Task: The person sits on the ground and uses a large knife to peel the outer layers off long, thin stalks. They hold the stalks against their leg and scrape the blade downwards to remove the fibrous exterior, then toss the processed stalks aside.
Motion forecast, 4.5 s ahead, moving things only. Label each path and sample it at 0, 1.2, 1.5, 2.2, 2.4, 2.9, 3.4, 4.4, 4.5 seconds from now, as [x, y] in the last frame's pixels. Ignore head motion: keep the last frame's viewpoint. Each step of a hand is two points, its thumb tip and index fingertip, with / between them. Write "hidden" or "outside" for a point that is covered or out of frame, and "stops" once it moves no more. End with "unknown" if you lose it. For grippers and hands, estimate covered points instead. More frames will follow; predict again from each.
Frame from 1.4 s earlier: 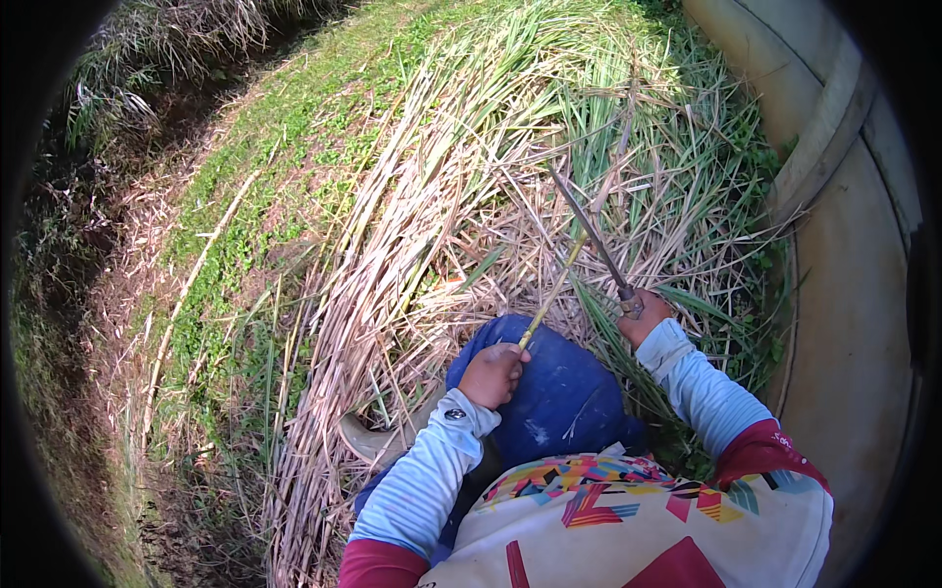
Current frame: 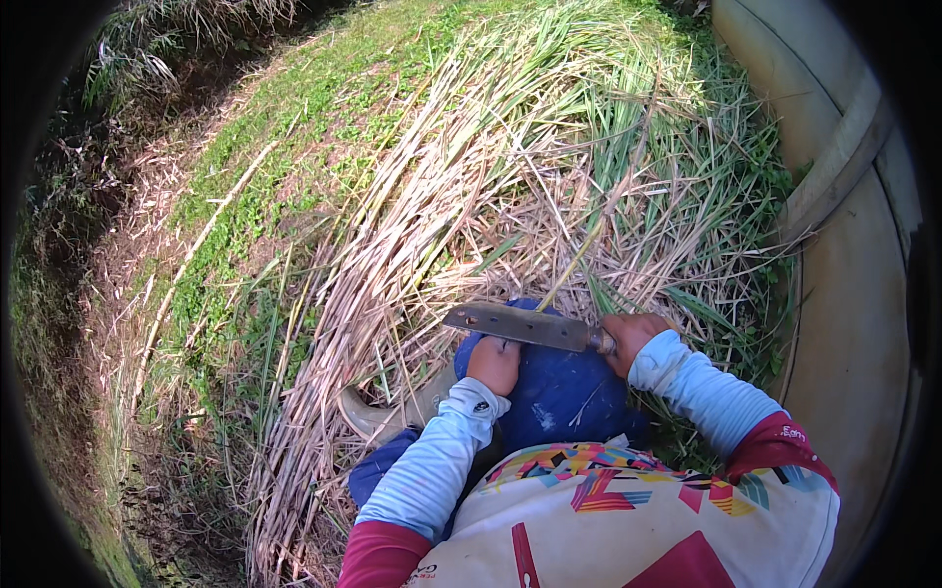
large knife with holes in the blade: [537, 329] [599, 278] [607, 271] [611, 237] [535, 324] [630, 235] [567, 301] stops
long thin yellow-green stalk: [567, 272] [569, 297] [568, 294] [575, 271] [570, 272] [585, 279] [593, 267] [576, 253] [577, 255]
left hand: [519, 335]/[520, 337] [538, 368]/[528, 368] [535, 368]/[524, 370] [510, 341]/[521, 359] [506, 341]/[519, 357] [520, 352]/[535, 371] [535, 343]/[543, 354] [520, 335]/[528, 348] [521, 337]/[530, 350]
right hand: [613, 354]/[614, 334] [663, 319]/[664, 304] [664, 319]/[666, 300] [652, 302]/[657, 280] [612, 356]/[614, 334] [642, 315]/[648, 299] [613, 360]/[615, 339] stops

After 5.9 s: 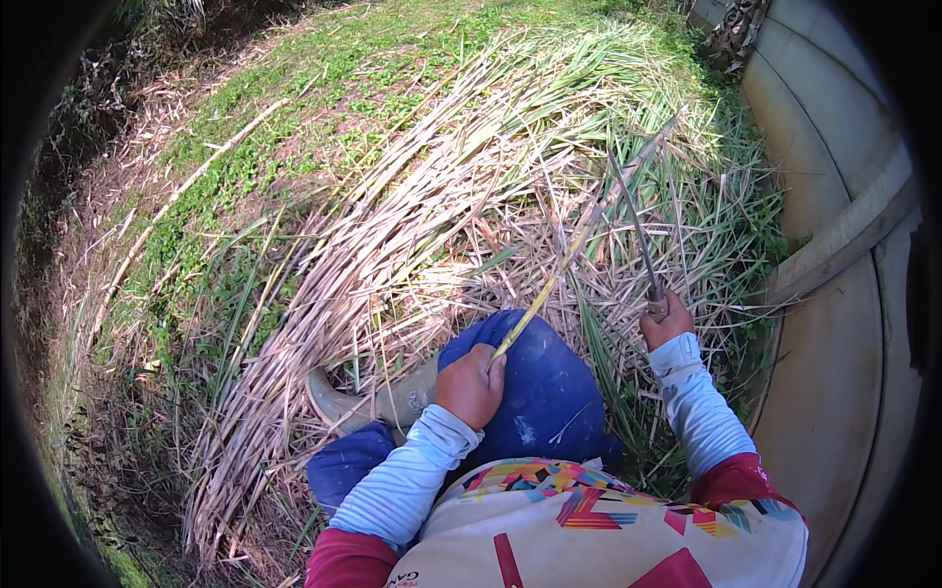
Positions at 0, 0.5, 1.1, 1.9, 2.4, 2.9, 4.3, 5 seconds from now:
large knife with holes in the blade: [640, 235] [499, 362] [585, 283] [589, 263] [520, 321] [580, 270] [633, 247] [579, 283]
long thin yellow-green stalk: [561, 269] [537, 292] [547, 289] [568, 283] [530, 283] [525, 298] [555, 289] [555, 303]
left hand: [501, 357]/[492, 360] [497, 365]/[501, 354] [489, 389]/[494, 396] [506, 378]/[513, 383] [456, 368]/[452, 371] [426, 398]/[419, 397] [428, 397]/[422, 396] [452, 415]/[453, 421]
right hand: [644, 314]/[653, 293] [567, 406]/[568, 386] [615, 351]/[619, 331] [622, 319]/[627, 302] [580, 358]/[580, 335] [610, 329]/[614, 310] [651, 318]/[660, 297] [620, 354]/[625, 322]

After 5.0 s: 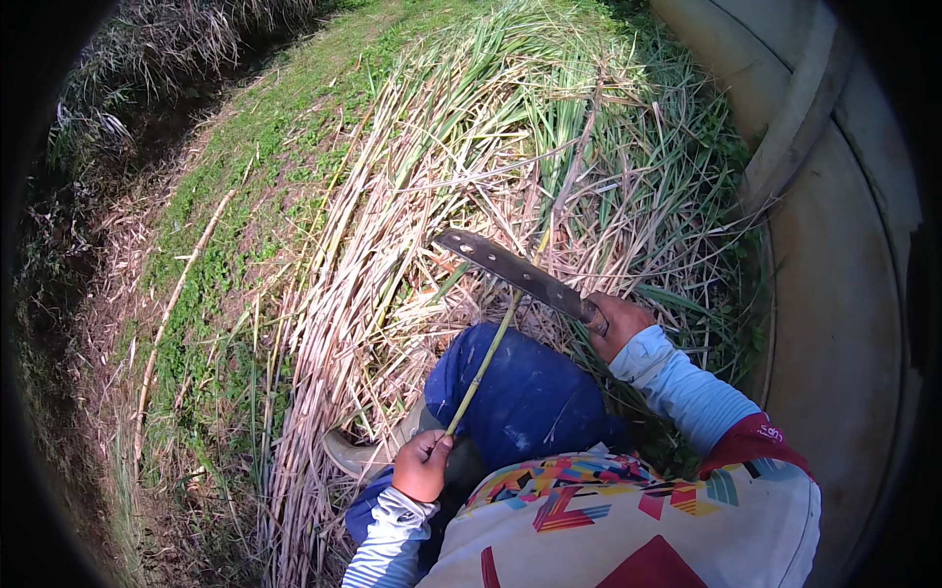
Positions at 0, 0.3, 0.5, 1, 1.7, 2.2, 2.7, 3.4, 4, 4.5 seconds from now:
large knife with holes in the blade: [528, 278] [547, 260] [544, 246] [545, 246] [501, 325] [524, 279] [506, 336] [507, 327] [511, 346] [521, 335]
left hand: [448, 440]/[452, 444] [450, 448]/[467, 457] [464, 450]/[480, 458] [465, 457]/[484, 466] [477, 448]/[487, 444] [480, 416]/[485, 410] [457, 485]/[468, 477] [477, 432]/[492, 429] [464, 442]/[464, 442] [462, 428]/[461, 425]
right hand: [594, 333]/[589, 299] [600, 308]/[600, 282] [603, 303]/[600, 275] [594, 295]/[594, 274] [570, 333]/[562, 314] [586, 300]/[585, 284] [578, 329]/[573, 315] [576, 338]/[568, 321] [581, 349]/[578, 333] [594, 338]/[587, 321]

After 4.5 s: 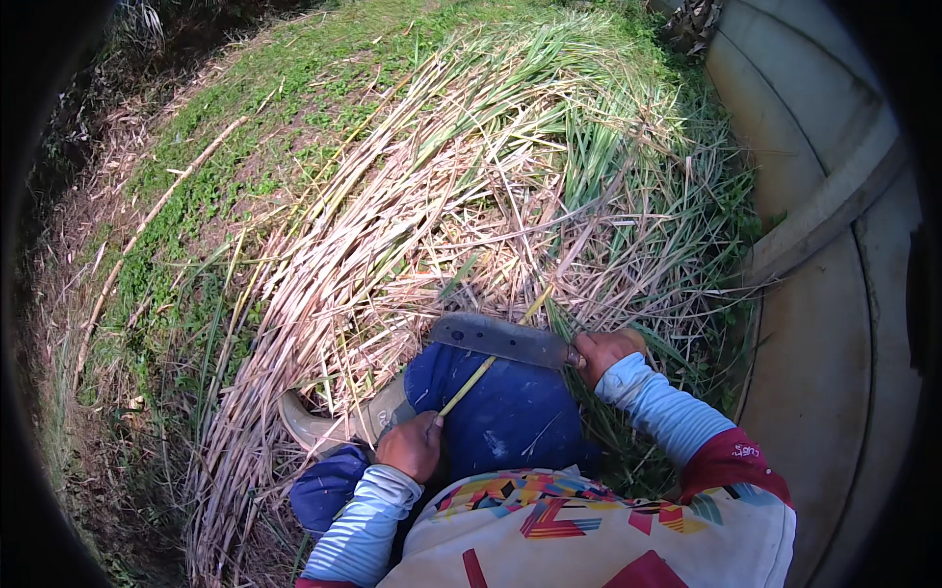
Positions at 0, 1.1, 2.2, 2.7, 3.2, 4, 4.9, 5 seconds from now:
large knife with holes in the blade: [515, 343] [528, 343] [603, 257] [531, 289] [587, 264] [524, 313] [485, 326] [484, 346]
long thin yellow-green stalk: [524, 319] [532, 316] [520, 329] [511, 318] [521, 331] [503, 334] [508, 309] [504, 319]
left hand: [438, 423]/[435, 419] [438, 428]/[435, 422] [418, 440]/[415, 423] [421, 427]/[417, 415] [420, 448]/[416, 438] [420, 473]/[432, 489] [444, 431]/[448, 418] [436, 445]/[444, 437]
right hand: [586, 363]/[583, 345] [585, 370]/[589, 354] [634, 313]/[639, 300] [592, 326]/[589, 313] [625, 318]/[629, 308] [582, 355]/[583, 342] [550, 352]/[544, 336] [554, 356]/[548, 343]

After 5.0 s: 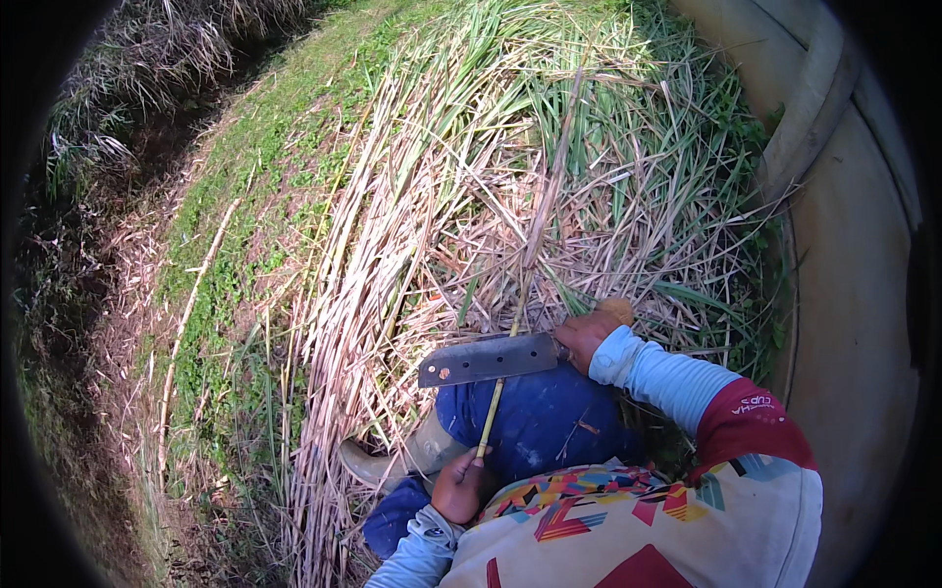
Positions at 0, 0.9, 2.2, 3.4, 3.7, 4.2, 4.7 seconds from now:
large knife with holes in the blade: [502, 357] [526, 356] [543, 308] [575, 264] [507, 374] [576, 251] [550, 297]
long thin yellow-green stalk: [515, 325] [514, 330] [517, 337] [525, 337] [516, 346] [525, 348] [523, 353]
left hand: [478, 464]/[486, 453] [463, 507]/[461, 493] [463, 515]/[475, 515] [420, 515]/[416, 503] [420, 515]/[413, 500] [424, 532]/[418, 517] [471, 448]/[486, 452]
right hand: [574, 347]/[565, 337] [600, 336]/[591, 324] [613, 307]/[612, 296] [636, 293]/[635, 281] [585, 366]/[584, 352] [637, 291]/[637, 274] [610, 334]/[610, 318]

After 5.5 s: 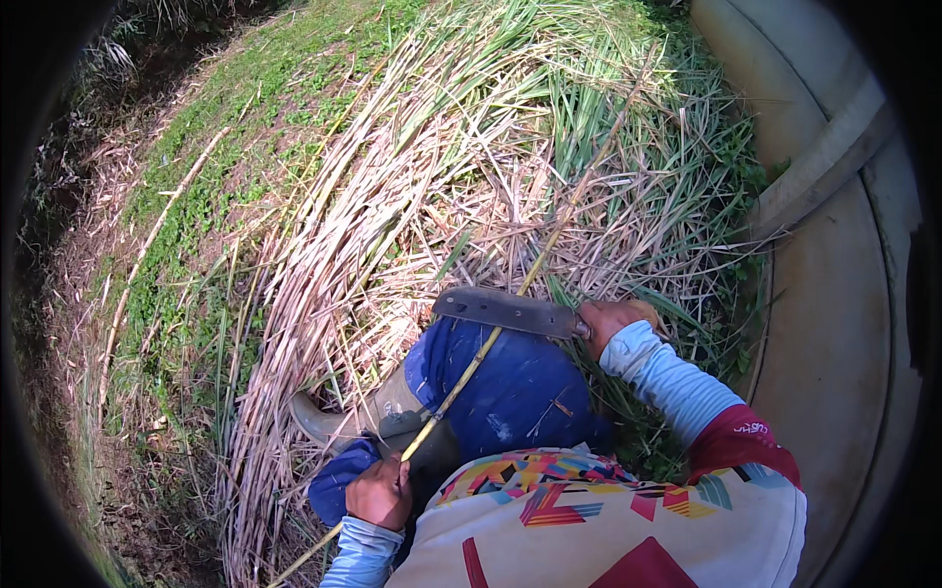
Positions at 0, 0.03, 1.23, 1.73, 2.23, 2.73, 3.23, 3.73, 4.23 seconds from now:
large knife with holes in the blade: [518, 313] [514, 325] [531, 326] [569, 259] [528, 301] [508, 346] [522, 304] [565, 223] [566, 223]
long thin yellow-green stalk: [495, 335] [487, 347] [517, 302] [516, 309] [504, 322] [509, 319] [501, 324] [499, 328] [488, 324]
left hand: [404, 466]/[398, 457] [403, 469]/[397, 459] [374, 519]/[371, 503] [364, 522]/[359, 511] [380, 521]/[379, 510] [374, 522]/[374, 514] [384, 528]/[392, 524] [385, 549]/[393, 539] [367, 575]/[373, 564]
right hand: [598, 321]/[595, 308] [591, 328]/[588, 315] [611, 302]/[607, 293] [626, 291]/[627, 275] [593, 317]/[593, 305] [582, 347]/[581, 336] [586, 339]/[590, 324] [612, 280]/[616, 267] [612, 281]/[614, 267]

